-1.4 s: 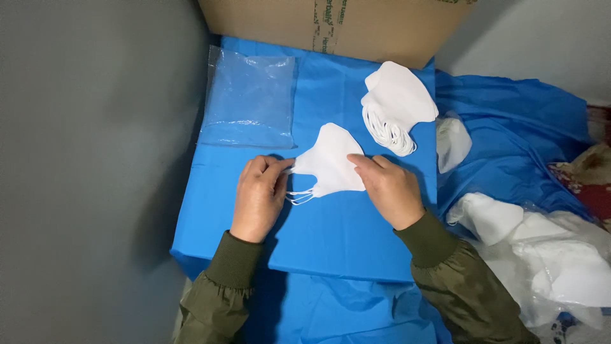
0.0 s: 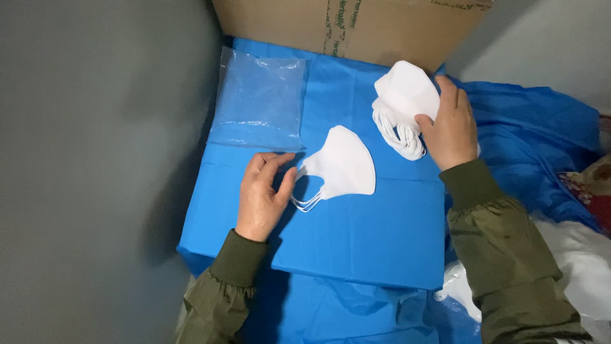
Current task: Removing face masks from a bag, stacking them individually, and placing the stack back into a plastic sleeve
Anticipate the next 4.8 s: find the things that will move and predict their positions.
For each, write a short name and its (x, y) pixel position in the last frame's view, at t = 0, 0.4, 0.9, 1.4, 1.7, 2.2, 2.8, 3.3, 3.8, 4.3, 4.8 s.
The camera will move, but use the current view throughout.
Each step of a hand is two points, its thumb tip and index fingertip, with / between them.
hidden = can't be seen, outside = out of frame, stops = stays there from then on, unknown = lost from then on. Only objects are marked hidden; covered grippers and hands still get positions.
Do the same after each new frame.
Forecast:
white folded face mask: (412, 93) (405, 98) (346, 143) (342, 161) (341, 162) (345, 164) (345, 164) (345, 164) hidden hidden hidden
white folded face mask: hidden hidden (414, 98) (414, 98) (414, 98) (414, 98) (408, 94) (345, 145) (345, 161) stops
left hand: (294, 167)/(292, 156) (293, 166)/(292, 155) (309, 185)/(290, 140) (298, 178)/(304, 159) (296, 181)/(303, 163) (298, 169)/(291, 152) (296, 167)/(290, 152) (308, 188)/(273, 132) (296, 175)/(300, 155) (298, 180)/(302, 166) (303, 174)/(296, 157)
right hand: (420, 116)/(440, 80) (422, 112)/(425, 94) (367, 162)/(375, 133) (359, 178)/(365, 148) (358, 179)/(364, 154) (424, 114)/(449, 89) (426, 110)/(437, 100) (388, 156)/(384, 138) (374, 171)/(371, 148) (369, 172)/(361, 158) (424, 116)/(442, 92)

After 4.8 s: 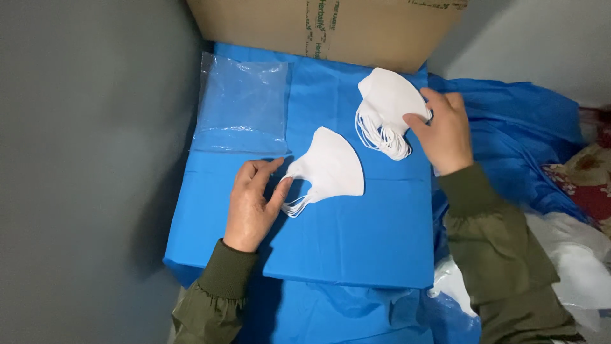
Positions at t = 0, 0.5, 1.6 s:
right hand: (408, 116)/(425, 91) (399, 118)/(424, 85) (413, 104)/(402, 93)

